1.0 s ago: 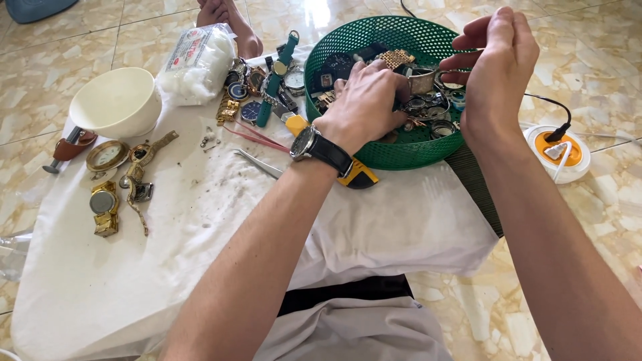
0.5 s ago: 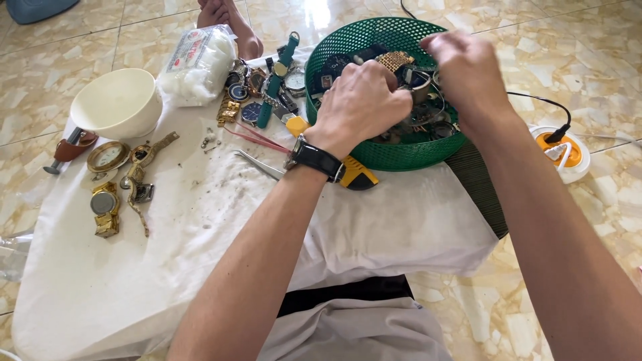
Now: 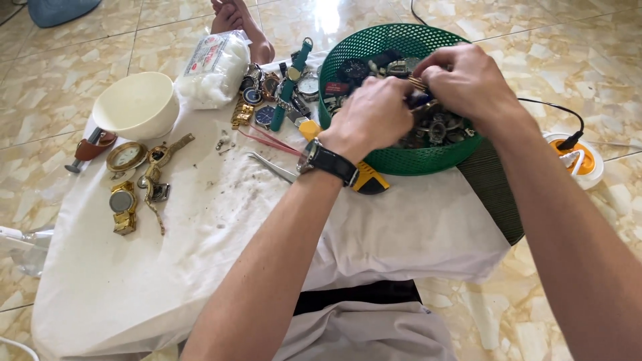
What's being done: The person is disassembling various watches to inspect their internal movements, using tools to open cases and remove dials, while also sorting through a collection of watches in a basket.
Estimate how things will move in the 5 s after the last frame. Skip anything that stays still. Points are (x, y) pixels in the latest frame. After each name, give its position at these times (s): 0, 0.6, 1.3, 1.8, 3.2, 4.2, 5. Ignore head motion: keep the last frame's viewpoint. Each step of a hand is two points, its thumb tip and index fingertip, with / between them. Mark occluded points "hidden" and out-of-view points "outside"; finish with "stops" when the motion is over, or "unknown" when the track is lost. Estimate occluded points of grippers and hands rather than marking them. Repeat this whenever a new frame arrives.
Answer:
silver metal-band watch with round cream dial: hidden hidden hidden hidden (380, 85) (390, 82) (391, 74)
rose-gold link bracelet watch: (417, 85) (386, 125) stops
left hand: (396, 112)/(413, 104) (349, 83)/(353, 70) (343, 52)/(357, 51) (332, 43)/(359, 53) (334, 61)/(348, 44) (372, 105)/(385, 76) (387, 98)/(388, 59)
right hand: (433, 76)/(417, 78) (421, 89)/(410, 78) (394, 88)/(391, 71) (385, 93)/(394, 78) (407, 63)/(404, 59) (423, 46)/(420, 38) (432, 45)/(440, 26)

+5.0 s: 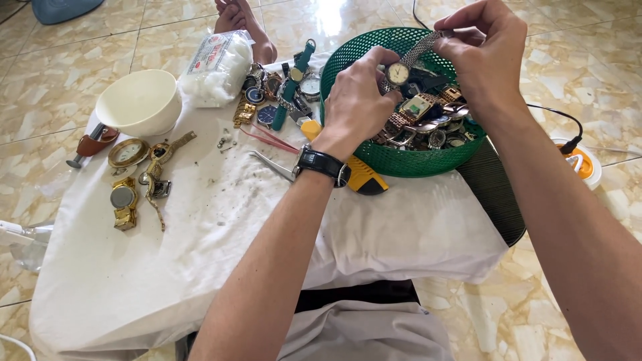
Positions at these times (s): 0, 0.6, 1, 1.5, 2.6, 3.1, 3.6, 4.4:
rectangular gold watch with green patch: (416, 106) (416, 106) (416, 106) (416, 106) hidden (409, 101) (386, 69) hidden
left hand: (393, 98)/(396, 59) (384, 86)/(394, 73) (393, 89)/(384, 65) (395, 93)/(385, 66) (383, 111)/(403, 98) (393, 117)/(388, 93) (358, 86)/(366, 73) (408, 126)/(411, 93)
right hand: (440, 45)/(449, 25) (438, 41)/(445, 24) (445, 34)/(451, 29) (445, 32)/(451, 29) (416, 92)/(405, 94) (414, 107)/(410, 92) (406, 73)/(430, 89) (433, 65)/(419, 62)

